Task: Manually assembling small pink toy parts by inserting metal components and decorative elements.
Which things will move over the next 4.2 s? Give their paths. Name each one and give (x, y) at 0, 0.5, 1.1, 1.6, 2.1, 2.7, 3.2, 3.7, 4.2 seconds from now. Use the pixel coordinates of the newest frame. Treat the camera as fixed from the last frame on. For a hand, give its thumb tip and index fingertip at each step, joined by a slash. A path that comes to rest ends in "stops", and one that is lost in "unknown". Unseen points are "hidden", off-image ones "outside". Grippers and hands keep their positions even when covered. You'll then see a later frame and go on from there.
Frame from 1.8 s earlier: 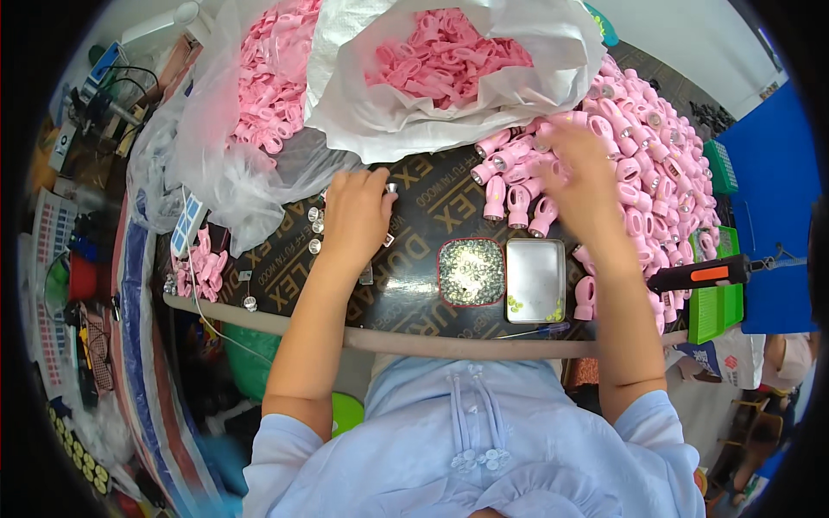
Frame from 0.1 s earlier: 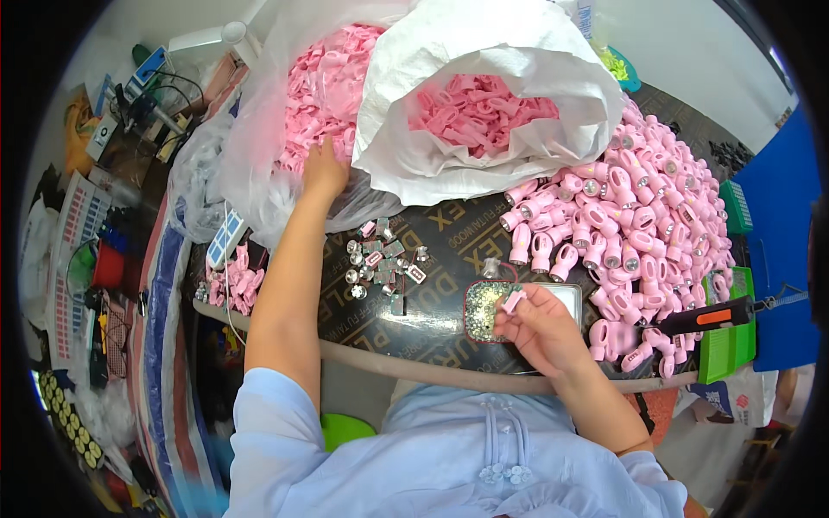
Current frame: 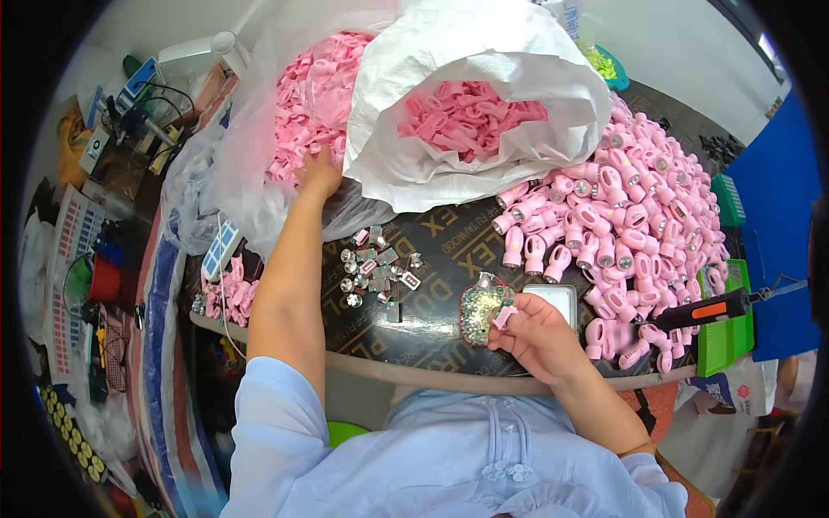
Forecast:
LED battery module with silver reflector: (501, 308) (525, 278) (480, 296) (480, 303) (483, 301) (482, 298) (484, 286) (480, 304) (476, 304)
pink lower shell half: hidden (331, 192) (476, 313) (475, 317) (479, 314) (481, 307) (484, 294) (463, 305) (459, 302)
left hand: (337, 164)/(323, 146) (340, 194)/(337, 184) (468, 317)/(468, 306) (469, 320)/(467, 309) (473, 316)/(464, 302) (468, 310)/(458, 302) (470, 307)/(459, 286) (473, 322)/(475, 293) (462, 312)/(464, 286)
right hand: (515, 316)/(506, 303) (535, 286)/(525, 277) (495, 305)/(489, 283) (494, 317)/(488, 302) (498, 310)/(492, 297) (489, 326)/(488, 293) (496, 307)/(497, 285) (500, 296)/(486, 286) (495, 319)/(491, 305)

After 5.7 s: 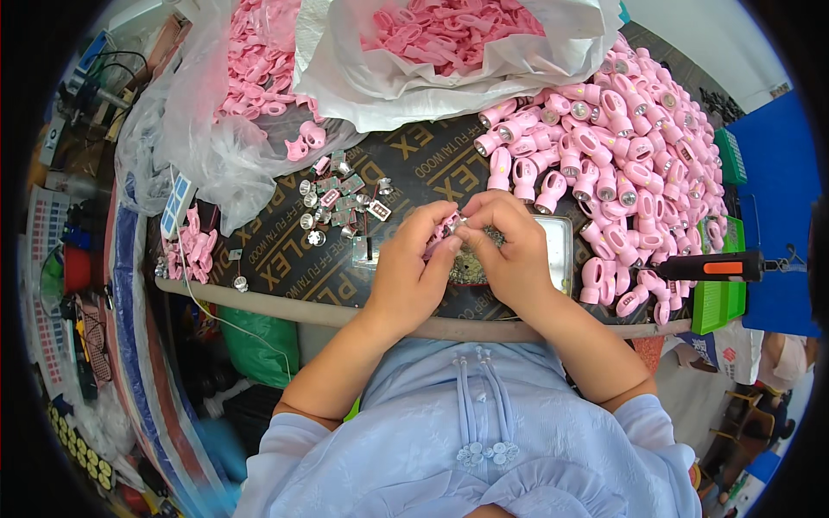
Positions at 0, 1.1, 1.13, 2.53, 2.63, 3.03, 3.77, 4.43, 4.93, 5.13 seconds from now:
LED battery module with silver reflector: (451, 227) (458, 235) (458, 235) hidden hidden hidden hidden (439, 192) (432, 184) (434, 184)
pink lower shell half: (440, 234) (450, 240) (450, 240) (473, 257) (473, 254) (470, 246) (459, 229) (433, 204) (424, 195) (426, 195)
left hand: (453, 243)/(449, 212) (467, 245)/(465, 226) (467, 245)/(464, 225) (492, 231)/(496, 230) (491, 230)/(497, 230) (482, 220)/(497, 226) (470, 208)/(484, 209) (425, 192)/(427, 185) (420, 192)/(416, 184) (423, 194)/(417, 186)
right hand: (463, 230)/(470, 225) (532, 288)/(526, 282) (533, 285)/(527, 278) (498, 258)/(500, 248) (495, 259)/(497, 249) (489, 258)/(493, 245) (490, 256)/(483, 234) (473, 240)/(453, 203) (467, 221)/(460, 205) (458, 222)/(448, 206)

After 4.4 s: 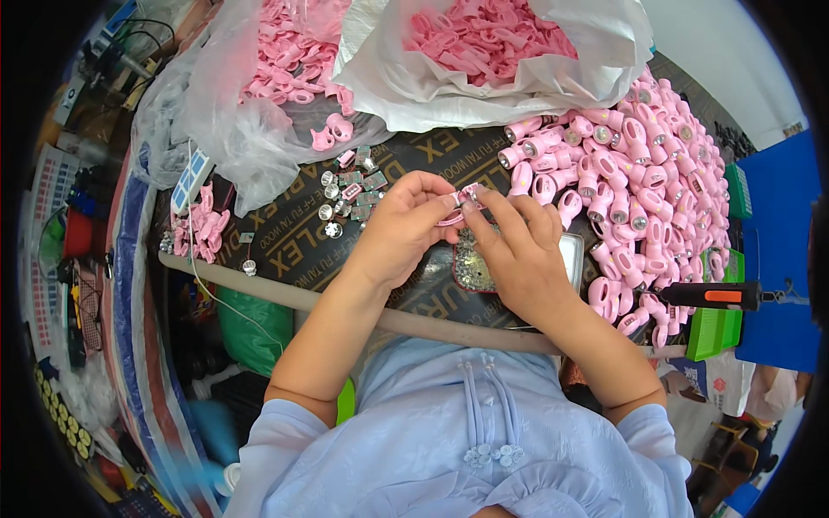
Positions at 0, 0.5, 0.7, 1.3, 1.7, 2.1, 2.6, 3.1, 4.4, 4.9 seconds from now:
LED battery module with silver reflector: (465, 198) (459, 190) (460, 190) (438, 192) (433, 211) (386, 214) (393, 207) (404, 217) (439, 217) (432, 217)
pink lower shell half: (457, 208) (450, 199) (451, 199) (430, 201) (425, 215) (385, 223) (389, 214) (399, 224) (428, 226) (421, 230)
small yellow switch button: hidden (460, 205) (461, 205) (438, 209) (434, 225) (395, 226) (400, 217) (409, 229) (432, 234) hidden
pink upper shell half: hidden hidden hidden hidden hidden (465, 118) (425, 214) (448, 210) (437, 178) (434, 177)
left hand: (451, 197)/(453, 190) (447, 195)/(443, 187) (449, 198)/(444, 190) (428, 202)/(423, 192) (417, 216)/(404, 205) (394, 244)/(375, 210) (392, 233)/(376, 200) (399, 244)/(384, 209) (426, 246)/(432, 216) (424, 245)/(428, 213)
right hand: (492, 248)/(478, 210) (488, 229)/(484, 213) (479, 230)/(473, 213) (478, 200)/(471, 185) (454, 56)/(447, 46) (464, 98)/(461, 97) (457, 189)/(447, 176) (471, 217)/(456, 194) (454, 213)/(453, 180) (457, 209)/(455, 181)

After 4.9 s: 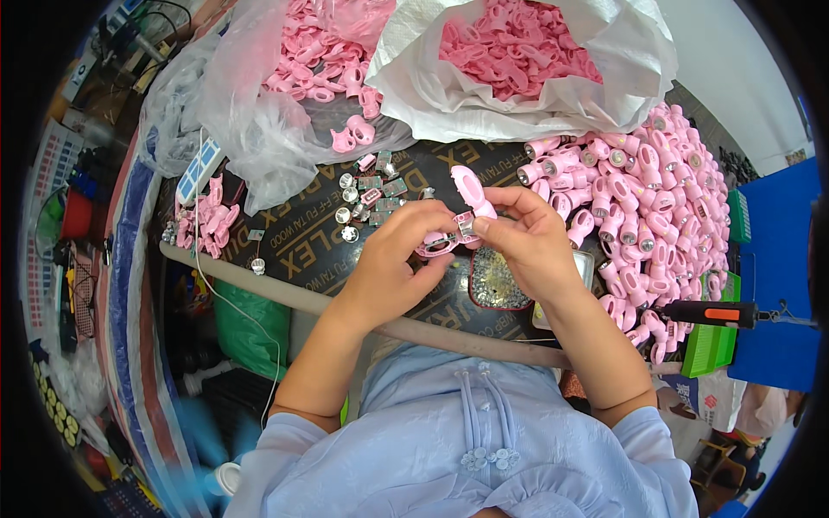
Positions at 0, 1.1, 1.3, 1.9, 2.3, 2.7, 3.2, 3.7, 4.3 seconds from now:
LED battery module with silver reflector: (456, 229) (417, 221) (409, 216) (441, 225) (448, 218) (449, 212) (437, 221) hidden hidden
pink lower shell half: (444, 241) (407, 230) (399, 225) (435, 233) (439, 225) (443, 220) (431, 229) (424, 242) (446, 247)
small yellow switch button: hidden hidden hidden hidden hidden hidden (444, 233) (449, 241) (455, 252)
pink upper shell half: (471, 192) (459, 203) (459, 203) (459, 203) (459, 203) (459, 203) (472, 201) (448, 227) (450, 233)
left hand: (445, 256)/(454, 225) (411, 237)/(410, 218) (406, 233)/(402, 212) (449, 244)/(446, 210) (450, 237)/(445, 199) (449, 233)/(439, 199) (431, 252)/(419, 213) (436, 259)/(427, 215) (443, 258)/(436, 200)
right hand: (481, 223)/(479, 194) (454, 322)/(440, 315) (450, 324)/(445, 319) (472, 244)/(468, 233) (481, 245)/(470, 232) (486, 244)/(471, 224) (492, 213)/(487, 187) (476, 243)/(467, 207) (478, 252)/(465, 217)

